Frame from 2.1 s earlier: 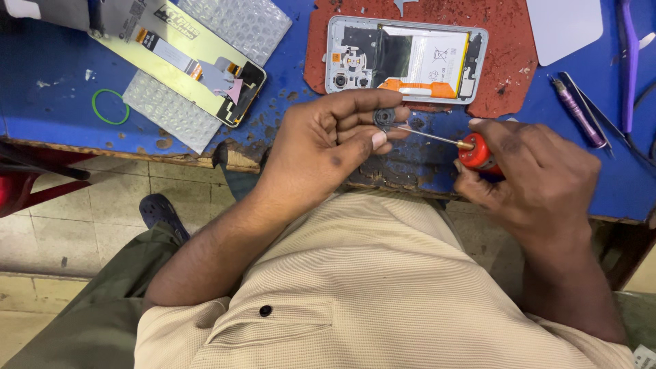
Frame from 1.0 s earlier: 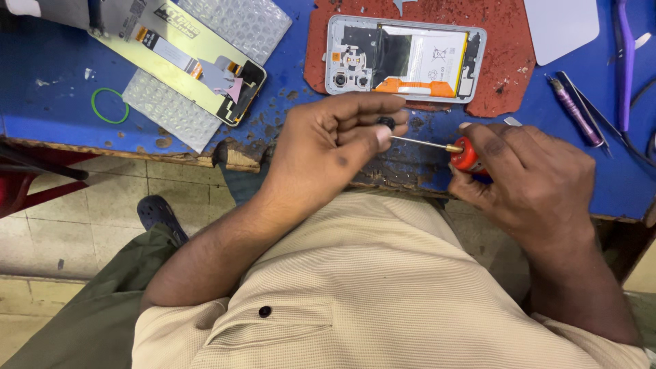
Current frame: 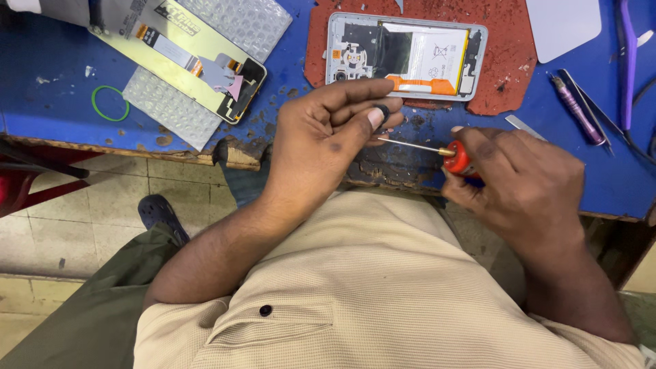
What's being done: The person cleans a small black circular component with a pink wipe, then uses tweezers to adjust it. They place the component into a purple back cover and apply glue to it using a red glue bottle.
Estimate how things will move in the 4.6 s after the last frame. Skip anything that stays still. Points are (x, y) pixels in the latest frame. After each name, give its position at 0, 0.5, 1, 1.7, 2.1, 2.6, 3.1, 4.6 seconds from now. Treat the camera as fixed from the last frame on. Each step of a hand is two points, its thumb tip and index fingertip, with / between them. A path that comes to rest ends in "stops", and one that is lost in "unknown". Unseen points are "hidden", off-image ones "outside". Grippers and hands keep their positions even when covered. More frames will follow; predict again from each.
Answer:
red rotary tool with metal rod: (457, 158) (459, 154) (443, 155) (453, 155) (463, 153) (471, 158) (468, 167) (433, 158)
small black camera lens ring: (381, 113) (375, 97) (370, 98) (381, 122) (379, 142) (384, 165) (383, 183) (360, 96)
left hand: (374, 110)/(386, 81) (375, 112)/(380, 72) (373, 110)/(374, 68) (375, 132)/(357, 39) (369, 152)/(377, 61) (378, 175)/(399, 87) (376, 188)/(417, 111) (353, 106)/(367, 84)
right hand: (434, 179)/(466, 133) (445, 161)/(462, 127) (425, 165)/(446, 131) (432, 169)/(456, 129) (448, 170)/(470, 128) (462, 172)/(477, 129) (475, 155)/(466, 130) (417, 168)/(436, 132)

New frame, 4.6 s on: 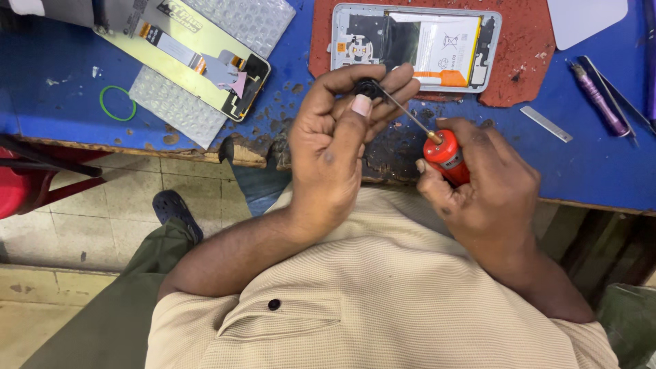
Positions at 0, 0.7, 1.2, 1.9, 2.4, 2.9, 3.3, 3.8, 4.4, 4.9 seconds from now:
red rotary tool with metal rod: (444, 152) (432, 158) (432, 158) (432, 160) (433, 160) (432, 163) (436, 161) (451, 157) (458, 159) (486, 154)
small black camera lens ring: (367, 88) (362, 93) (360, 96) (360, 98) (359, 95) (359, 97) (365, 106) (372, 118) (374, 123) (377, 118)
left hand: (360, 99)/(374, 76) (361, 106)/(368, 86) (360, 108)/(365, 88) (358, 109)/(366, 90) (366, 108)/(368, 85) (369, 110)/(369, 89) (374, 114)/(378, 94) (363, 126)/(386, 101) (350, 139)/(386, 104) (370, 127)/(388, 103)
right hand: (427, 162)/(446, 125) (412, 170)/(433, 132) (414, 171)/(433, 133) (415, 173)/(434, 137) (415, 172)/(434, 136) (412, 173)/(432, 140) (417, 176)/(433, 138) (426, 181)/(458, 127) (434, 174)/(465, 130) (455, 161)/(482, 127)

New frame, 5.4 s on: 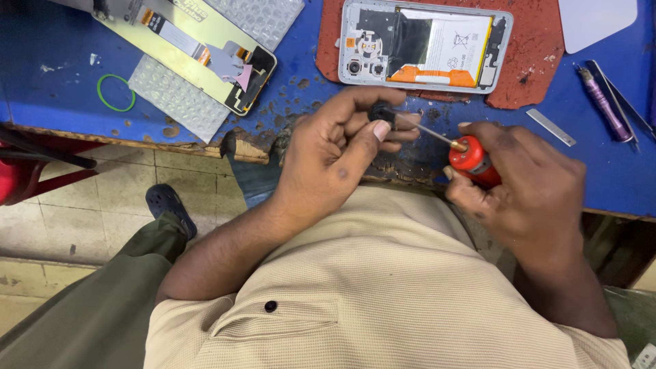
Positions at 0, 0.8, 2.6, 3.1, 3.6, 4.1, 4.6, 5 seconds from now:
red rotary tool with metal rod: (468, 156) (457, 160) (593, 145) (585, 146) (581, 145) (582, 141) (554, 123) (504, 120)
small black camera lens ring: (381, 114) (380, 121) outside outside outside outside outside hidden
small black camera lens ring: hidden hidden hidden hidden hidden hidden (450, 34) (432, 54)
left hand: (379, 125)/(397, 95) (379, 132)/(397, 111) unknown
right hand: (447, 173)/(469, 129) (437, 174)/(459, 131) (557, 146)/(594, 115) (552, 147)/(586, 118) (543, 142)/(580, 118) (547, 138)/(584, 113) (518, 124)/(562, 96) (476, 126)/(514, 92)

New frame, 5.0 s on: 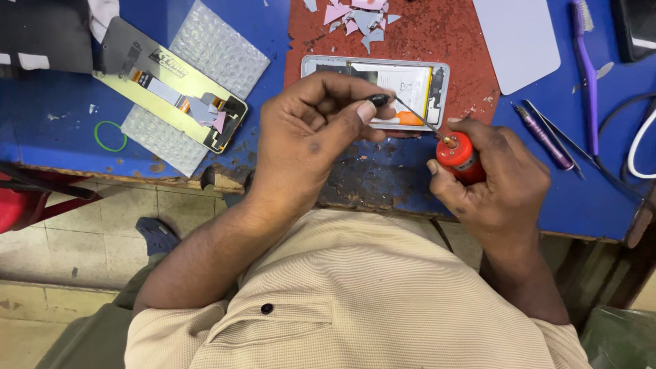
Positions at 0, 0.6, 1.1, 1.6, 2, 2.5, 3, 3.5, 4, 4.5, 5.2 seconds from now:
red rotary tool with metal rod: (456, 153) (445, 155) (455, 158) (449, 159) (447, 162) (448, 163) (446, 164) (447, 164) (448, 164) (450, 164) (446, 167)
small black camera lens ring: (378, 100) (370, 116) (371, 113) (373, 118) (371, 121) stops
left hand: (366, 107)/(373, 93) (364, 123)/(364, 91) (365, 126)/(370, 95) (369, 126)/(371, 102) (365, 127)/(368, 105) (364, 128)/(367, 108) (362, 128)/(367, 108) (366, 127)/(369, 109) (365, 128)/(370, 101) stops
right hand: (433, 157)/(461, 129) (425, 163)/(449, 131) (435, 158)/(462, 126) (430, 163)/(458, 131) (430, 165)/(455, 134) (432, 163)/(451, 130) (428, 168)/(452, 136) (425, 163)/(450, 131) (431, 169)/(457, 138) (436, 172)/(458, 139) (425, 170)/(451, 137)

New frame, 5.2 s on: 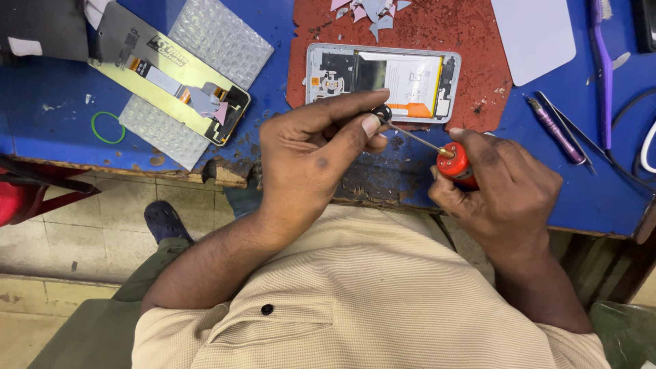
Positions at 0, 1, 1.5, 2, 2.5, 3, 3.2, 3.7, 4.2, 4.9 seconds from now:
red rotary tool with metal rod: (454, 161) (458, 160) (463, 160) (461, 167) (457, 173) (473, 168) (465, 167) (450, 169) (444, 171) (449, 170)
small black camera lens ring: (381, 114) (387, 116) (390, 119) (389, 117) (390, 120) (387, 121) (383, 123) (378, 131) stops
left hand: (369, 122)/(376, 93) (378, 129)/(381, 99) (380, 129)/(383, 100) (381, 129)/(381, 103) (383, 130)/(382, 107) (390, 136)/(386, 101) (383, 136)/(382, 99) (378, 136)/(382, 121) stops
right hand: (431, 164)/(460, 129) (437, 166)/(459, 134) (447, 166)/(466, 132) (443, 173)/(464, 136) (434, 180)/(460, 142) (452, 171)/(474, 139) (449, 179)/(467, 140) (428, 179)/(452, 143) (424, 184)/(447, 142) (431, 184)/(452, 144)

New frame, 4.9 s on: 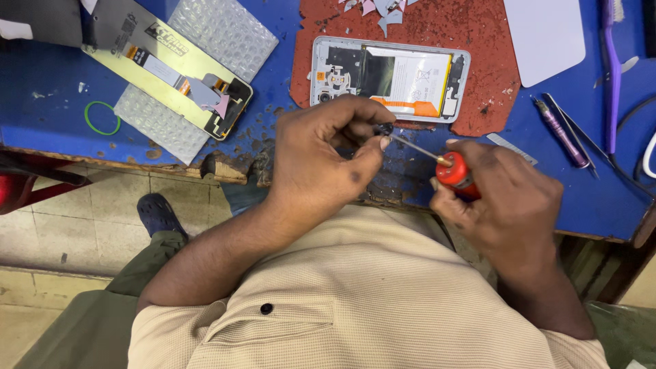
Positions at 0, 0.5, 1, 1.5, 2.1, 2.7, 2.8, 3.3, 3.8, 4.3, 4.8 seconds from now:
red rotary tool with metal rod: (453, 170) (479, 163) (468, 165) (447, 167) (456, 172) (472, 169) (468, 170) (461, 170) (454, 174) (457, 171) (465, 171)
small black camera lens ring: (383, 129) (382, 116) (369, 112) (374, 138) (371, 159) (375, 148) (375, 147) (366, 148) (367, 155) (368, 154) (377, 130)
left hand: (381, 139)/(385, 119) (382, 131)/(387, 101) (376, 123)/(384, 111) (380, 149)/(386, 143) (375, 169)/(378, 163) (380, 162)/(386, 147) (380, 160)/(384, 144) (368, 159)/(372, 157) (369, 163)/(372, 159) (377, 161)/(375, 156) (367, 133)/(383, 123)
right hand: (433, 184)/(457, 145) (454, 164)/(481, 134) (447, 170)/(468, 141) (430, 176)/(450, 142) (441, 188)/(464, 149) (454, 170)/(480, 144) (450, 171)/(474, 140) (439, 190)/(467, 144) (438, 188)/(464, 152) (435, 187)/(469, 148) (443, 179)/(466, 142)

